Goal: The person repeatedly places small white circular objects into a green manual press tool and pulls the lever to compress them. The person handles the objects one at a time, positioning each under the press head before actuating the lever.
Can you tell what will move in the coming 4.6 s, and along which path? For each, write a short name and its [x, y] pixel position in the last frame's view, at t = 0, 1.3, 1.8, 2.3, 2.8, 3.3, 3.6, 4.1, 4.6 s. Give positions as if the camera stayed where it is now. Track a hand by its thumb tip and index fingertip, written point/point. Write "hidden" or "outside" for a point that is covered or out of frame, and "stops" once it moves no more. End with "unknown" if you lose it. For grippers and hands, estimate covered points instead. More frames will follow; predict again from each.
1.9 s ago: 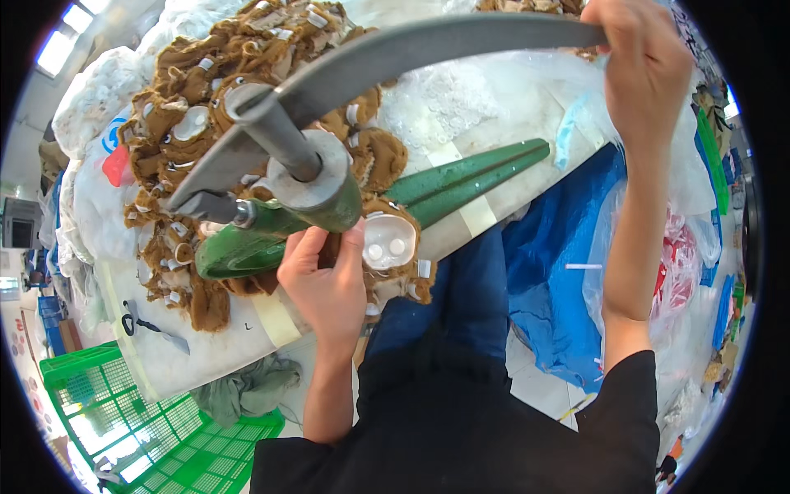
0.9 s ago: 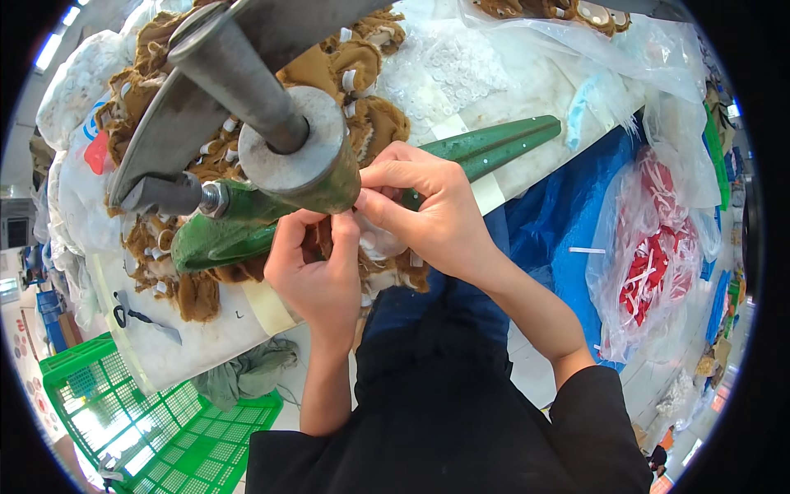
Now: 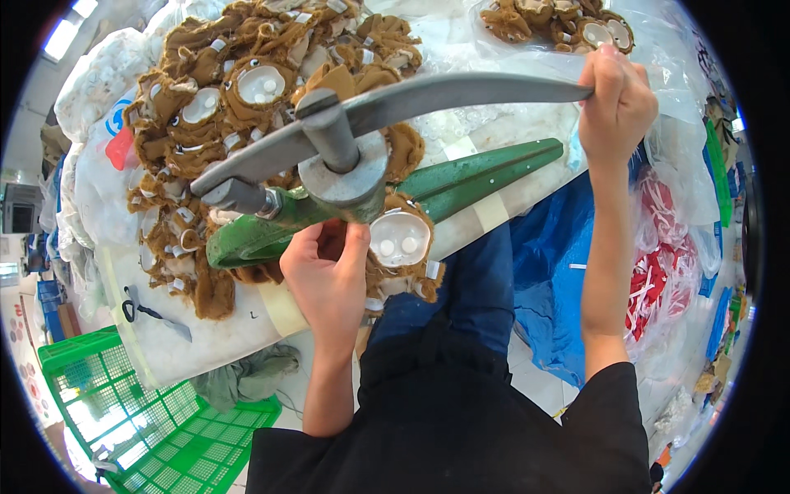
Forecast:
long grey metal press lever: [417, 95] [449, 41] [449, 41] [449, 41] [449, 41] [449, 41] [449, 41] [449, 41] [459, 43]
brown plush toy skin with white cup: [397, 245] [368, 254] [367, 257] [370, 257] [372, 245] [362, 249] [370, 250] [367, 248] [366, 243]
left hand: [359, 221]/[350, 224] [357, 222]/[350, 211] [352, 223]/[344, 206] [361, 221]/[356, 219] [364, 213]/[354, 211] [362, 213]/[352, 213] [374, 215]/[363, 215] [373, 215]/[363, 210] [371, 212]/[355, 203]
right hand: [603, 51]/[587, 82] [379, 211]/[369, 194] [375, 210]/[367, 200] [374, 208]/[370, 200] [453, 102]/[457, 97] [434, 112]/[431, 105] [381, 195]/[373, 195] [380, 199]/[374, 199] unknown

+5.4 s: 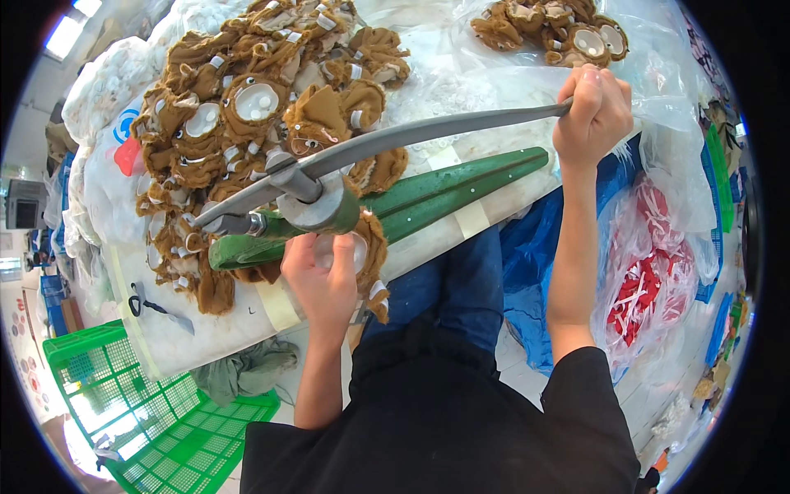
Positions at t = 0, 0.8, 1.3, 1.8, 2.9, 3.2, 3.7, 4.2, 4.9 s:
long grey metal press lever: [401, 133] [417, 67] stops
brown plush toy skin with white cup: [349, 253] [356, 270] [565, 42] [584, 52] stops
brown plush toy skin with white cup: [168, 257] [168, 257] [168, 257] [168, 257] [389, 264] [372, 247] [368, 253] [372, 244] [380, 240]
left hand: [339, 229]/[336, 215] [346, 243]/[343, 238] [351, 288]/[333, 243] [157, 247]/[139, 239] [368, 261]/[330, 218] [344, 222]/[323, 208] [342, 218]/[337, 221] [344, 215]/[341, 218] [351, 218]/[343, 223]
right hand: [589, 71]/[564, 99] [556, 221]/[541, 164] [620, 100]/[592, 79] [475, 196]/[467, 190] [393, 248]/[394, 224] [373, 213]/[371, 202] [365, 227]/[364, 215] [385, 211]/[384, 199] [434, 107]/[441, 105]

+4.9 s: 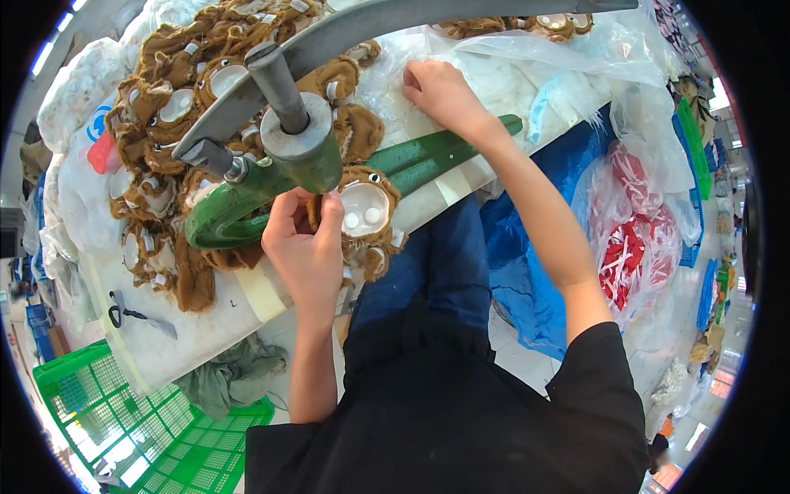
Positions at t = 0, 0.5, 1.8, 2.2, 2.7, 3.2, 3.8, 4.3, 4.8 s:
long grey metal press lever: [389, 15] [389, 15] [389, 15] [389, 15] [389, 15] [389, 15] [389, 15] [389, 15] [421, 30]
right hand: [405, 86]/[412, 84] [401, 103]/[408, 74] [400, 81]/[406, 80] [367, 129]/[371, 126] [354, 188]/[345, 172] [368, 183]/[360, 161] [351, 178]/[345, 177] [343, 181]/[338, 174] outside

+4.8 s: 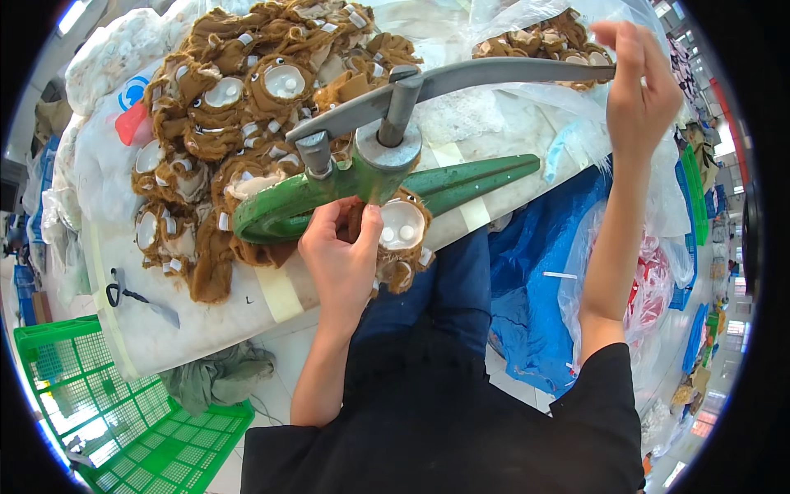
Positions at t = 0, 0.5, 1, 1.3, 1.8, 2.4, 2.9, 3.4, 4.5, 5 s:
long grey metal press lever: [475, 72] [432, 133] [445, 77] [443, 55] [443, 55] [443, 55] [443, 55] [443, 55] [443, 55] [426, 84]
brown plush toy skin with white cup: [397, 232] [402, 226] [410, 229] [391, 234] [382, 238] [387, 233] [387, 234] [387, 230] [383, 235] [379, 231]
left hand: [372, 205]/[363, 201] [364, 215]/[357, 216] [377, 200]/[361, 199] [350, 204]/[342, 195] [366, 209]/[356, 200] [363, 202]/[356, 205] [373, 207]/[364, 209] [375, 204]/[362, 204] [372, 203]/[360, 199] [366, 209]/[348, 208]
right hand: [631, 37]/[606, 38] [584, 85]/[562, 116] [596, 84]/[574, 91] [446, 183]/[439, 166] [385, 207]/[378, 186] [446, 124]/[451, 120] [452, 108]/[452, 107] [455, 106]/[455, 99] [394, 190]/[383, 171] [588, 62]/[574, 76]

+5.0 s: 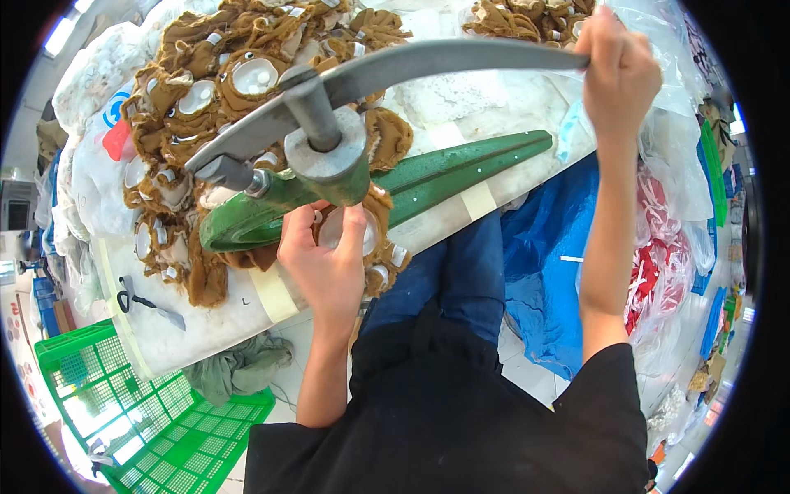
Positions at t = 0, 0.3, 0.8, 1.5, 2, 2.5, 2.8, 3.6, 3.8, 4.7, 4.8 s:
long grey metal press lever: [413, 58] [399, 115] [415, 54] [497, 42] stops
brown plush toy skin with white cup: [354, 235] [350, 243] [355, 231] [511, 103] [585, 30] stops
brown plush toy skin with white cup: [157, 245] [157, 245] [157, 245] [157, 245] [157, 245] [146, 255] [294, 322] [376, 243] [376, 244] [384, 239] [383, 231]
left hand: [352, 204]/[335, 203] [340, 214]/[330, 202] [342, 203]/[333, 199] [335, 289]/[312, 236] [159, 258]/[134, 246] [148, 255]/[145, 258] [290, 316]/[261, 311] [343, 199]/[338, 195] [349, 208]/[343, 201] [349, 196]/[341, 198] [347, 197]/[339, 201]
right hand: [597, 19]/[582, 37] [588, 50]/[572, 81] [610, 33]/[584, 40] [561, 116]/[548, 97] [510, 171]/[492, 167] [493, 183]/[477, 183] [392, 300]/[358, 226] [369, 210]/[371, 197] [370, 211]/[369, 198] [381, 210]/[377, 193] [410, 161]/[407, 156]

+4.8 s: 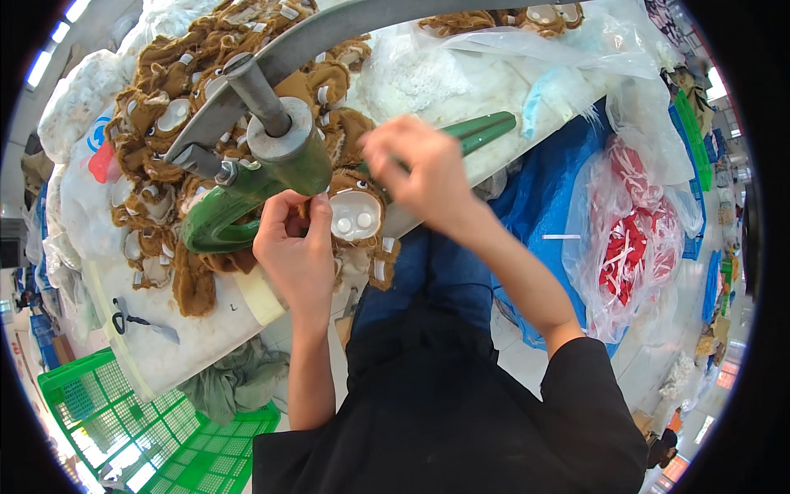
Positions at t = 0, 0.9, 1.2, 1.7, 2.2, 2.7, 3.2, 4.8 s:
long grey metal press lever: [360, 15] [360, 15] [360, 15] [360, 15] [360, 15] [381, 80] [365, 110] [391, 17]
right hand: [375, 153]/[373, 149] [400, 76]/[405, 74] [376, 104]/[378, 105] [336, 175]/[335, 180] [446, 83]/[431, 55] [541, 12]/[526, 44] [541, 14]/[529, 43] [342, 192]/[342, 176]

